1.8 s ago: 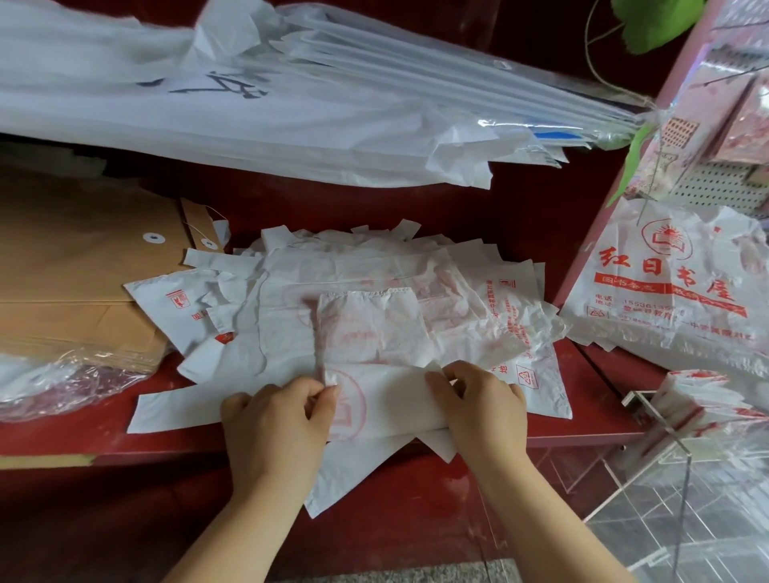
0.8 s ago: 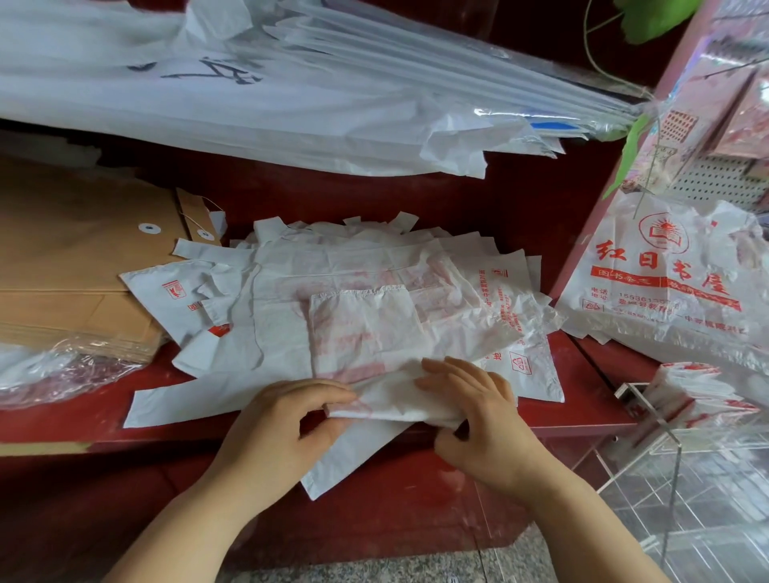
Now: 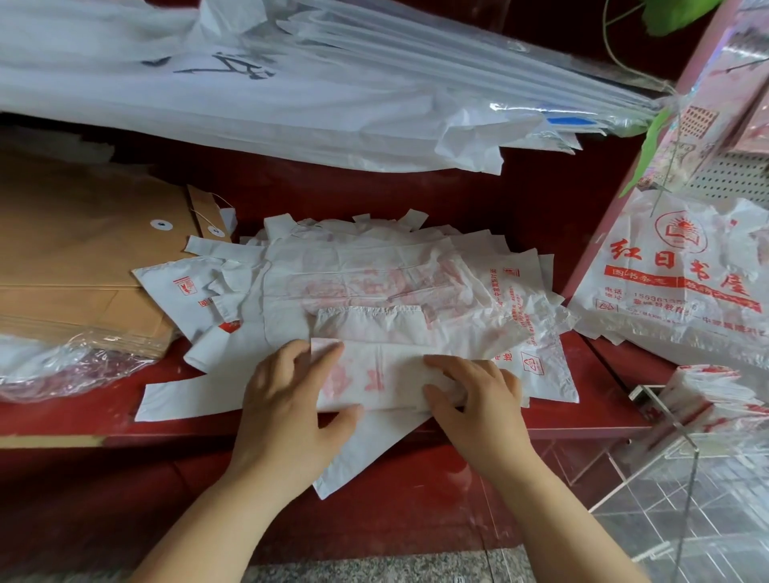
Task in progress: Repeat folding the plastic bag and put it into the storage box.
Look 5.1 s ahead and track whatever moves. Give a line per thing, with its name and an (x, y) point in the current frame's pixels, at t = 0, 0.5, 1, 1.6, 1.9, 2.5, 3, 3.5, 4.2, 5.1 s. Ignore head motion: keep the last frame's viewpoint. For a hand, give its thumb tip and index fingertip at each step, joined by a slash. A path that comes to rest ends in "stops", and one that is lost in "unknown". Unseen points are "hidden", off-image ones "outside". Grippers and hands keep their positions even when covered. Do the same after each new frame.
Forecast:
white plastic bag with red print: (376, 363) (382, 368) (385, 382) (377, 376) (373, 384) (466, 386) (619, 361) (681, 319) (716, 360) (694, 384)
left hand: (354, 402)/(339, 354) (358, 430)/(353, 380) (342, 395)/(342, 372) (359, 413)/(344, 373) (325, 388)/(327, 384) (428, 376)/(438, 369) (578, 335)/(602, 329) (646, 293)/(665, 293) (707, 347)/(692, 351) (710, 363)/(706, 363)
right hand: (418, 381)/(415, 348) (423, 417)/(405, 357) (414, 397)/(416, 374) (393, 400)/(414, 367) (409, 394)/(410, 383) (499, 390)/(503, 376) (751, 387)/(734, 380) (729, 386)/(705, 379) (763, 406)/outside (732, 372)/(705, 363)

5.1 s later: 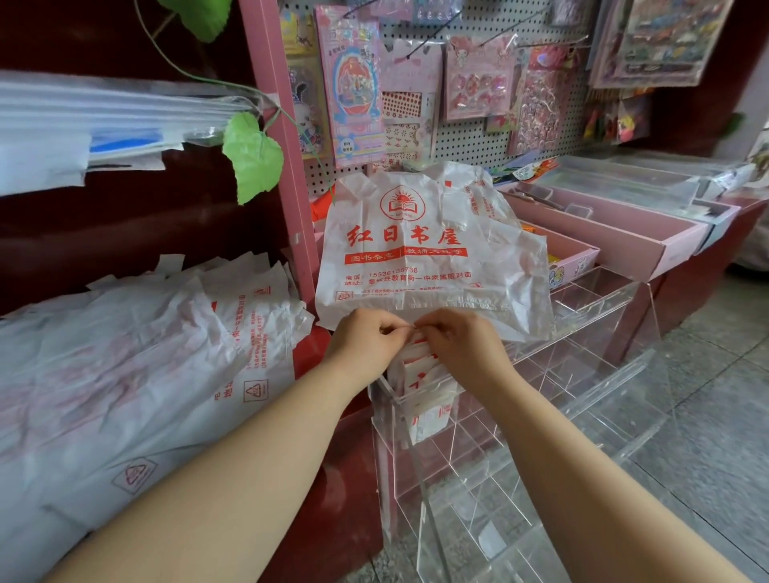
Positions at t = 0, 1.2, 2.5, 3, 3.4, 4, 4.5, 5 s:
white plastic bag with red print: (102, 367) (102, 367) (72, 398) (77, 447) (87, 466) (134, 436) (144, 435) (143, 437)
left hand: (410, 321)/(414, 320) outside outside outside outside outside outside outside
right hand: (426, 323)/(410, 321) (87, 446)/(105, 447) (3, 482)/(35, 482) (193, 453)/(148, 450) (225, 399)/(218, 431) (246, 355)/(257, 363) (241, 365)/(256, 363) (245, 363)/(259, 365)

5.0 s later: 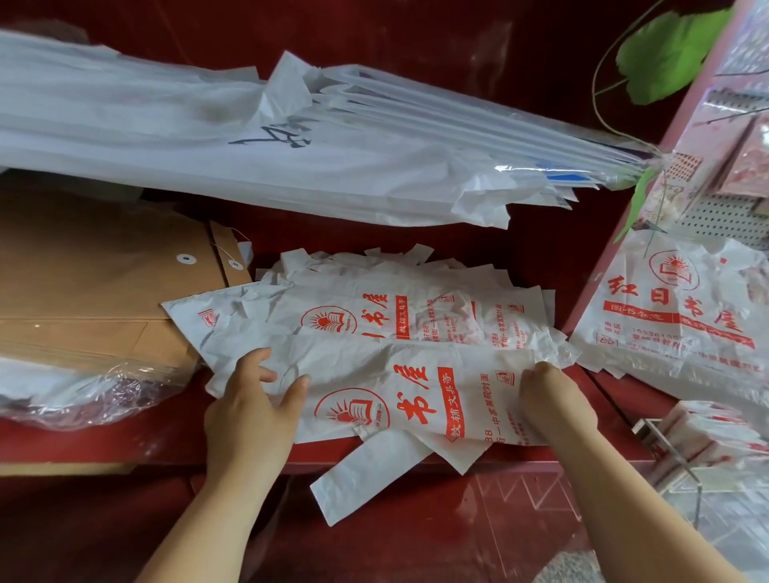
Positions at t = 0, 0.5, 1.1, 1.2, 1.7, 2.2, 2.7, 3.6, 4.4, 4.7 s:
white plastic bag with red print: (408, 392) (402, 393) (407, 389) (408, 391) (409, 390) (407, 391) (410, 395) (443, 384) (403, 388) (405, 389)
left hand: (302, 366)/(268, 343) (292, 382)/(282, 358) (383, 406)/(375, 409) (384, 406)/(370, 421) (381, 414)/(361, 419) (369, 409)/(360, 419) (369, 432)/(362, 434) (380, 361)/(359, 366) (353, 442)/(346, 401) (363, 445)/(354, 403)
right hand: (533, 372)/(531, 377) (537, 376)/(533, 379) (511, 373)/(518, 372) (518, 376)/(529, 368) (537, 356)/(535, 346) (534, 369)/(540, 347) (532, 404)/(534, 395) (568, 341)/(562, 335) (417, 512)/(422, 437) (470, 471)/(448, 460)

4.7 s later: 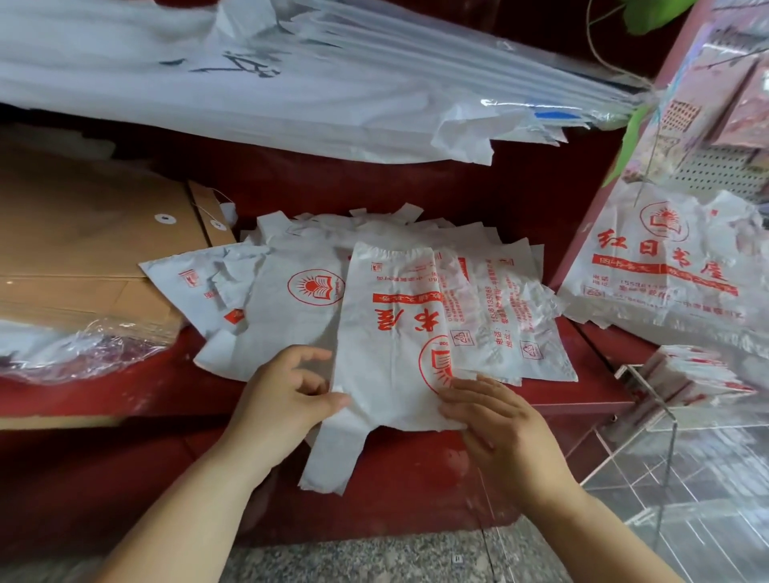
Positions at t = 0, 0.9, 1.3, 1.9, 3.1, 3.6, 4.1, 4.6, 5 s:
white plastic bag with red print: (392, 340) (388, 341) (387, 331) (393, 325) (392, 327) (390, 325) (390, 324) (391, 336) (385, 340)
left hand: (350, 393)/(340, 352) (345, 425)/(371, 414) (340, 361)/(344, 381) (336, 335)/(336, 352) (410, 418)/(408, 396) (378, 395)/(385, 365) (365, 397)/(387, 371) (358, 383)/(367, 395) (363, 351)/(333, 382)
right hand: (455, 415)/(434, 406) (454, 409)/(445, 399) (452, 381)/(452, 395) (444, 371)/(442, 378) (443, 354)/(437, 360) (455, 366)/(454, 343) (442, 378)/(424, 371) (447, 380)/(448, 391) (431, 348)/(425, 347)

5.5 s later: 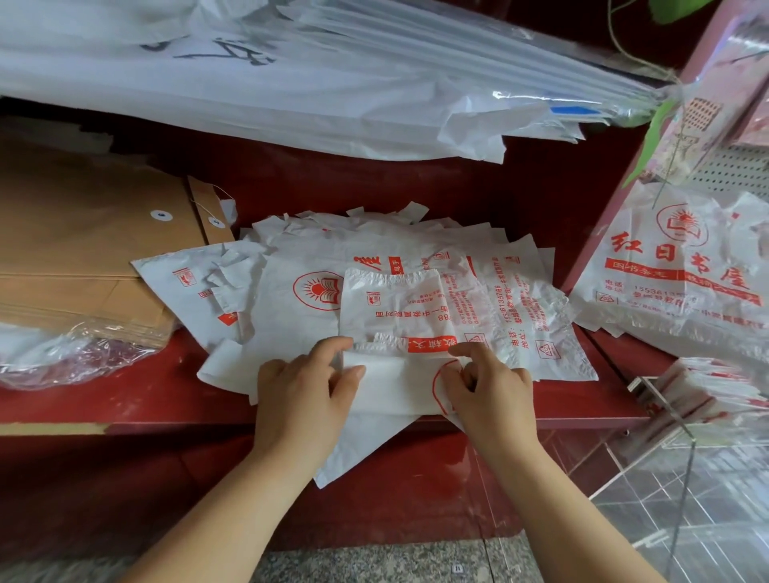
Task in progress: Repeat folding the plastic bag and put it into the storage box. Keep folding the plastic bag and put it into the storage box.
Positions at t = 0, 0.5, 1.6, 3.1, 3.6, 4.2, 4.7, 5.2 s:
white plastic bag with red print: (396, 346) (398, 344) (400, 349) (434, 367) (445, 381) (582, 384) (739, 481) outside
left hand: (366, 360)/(353, 345) (387, 414)/(396, 371) (363, 348)/(349, 311) (434, 370)/(409, 350) (458, 398)/(438, 321) (559, 357)/(563, 341) (707, 457)/(692, 419) (734, 458)/(748, 432)
right hand: (453, 354)/(446, 342) (453, 353)/(462, 321) (456, 345)/(458, 309) (459, 369)/(459, 335) (447, 372)/(467, 312) (592, 380)/(616, 385) (738, 503)/(754, 458) (743, 487)/(744, 473)

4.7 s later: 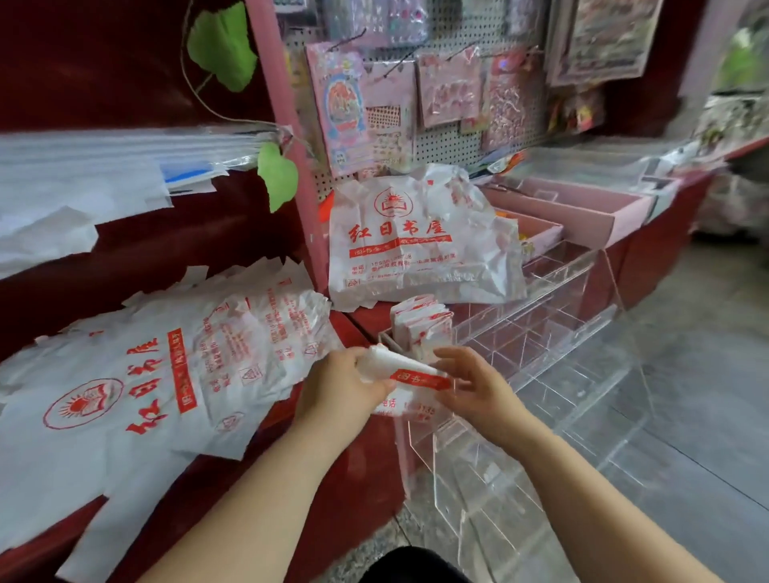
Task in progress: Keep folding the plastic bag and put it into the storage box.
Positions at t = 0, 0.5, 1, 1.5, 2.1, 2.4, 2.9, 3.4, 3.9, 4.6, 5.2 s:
white plastic bag with red print: (406, 382) (453, 363) (451, 410) (446, 404) (446, 404) (446, 404) (446, 404) (446, 404) (446, 404) hidden hidden
white plastic bag with red print: (156, 379) (156, 379) (156, 379) (156, 379) (156, 379) (162, 381) (170, 405) (140, 437) (194, 424) (189, 431) (190, 434)
left hand: (391, 376)/(384, 352) (426, 363)/(423, 342) (418, 397)/(406, 344) (383, 414)/(385, 383) (87, 480)/(97, 509) (88, 503)/(86, 498) outside/(10, 529) outside outside outside (30, 445)/outside
right hand: (433, 393)/(425, 359) (458, 375)/(447, 367) (456, 404)/(450, 393) (444, 383)/(434, 370) (202, 419)/(201, 376) (212, 402)/(210, 394) (277, 419)/(256, 395) (269, 354)/(266, 372) (262, 342)/(274, 346) (270, 342)/(283, 348) (268, 346)/(281, 355)

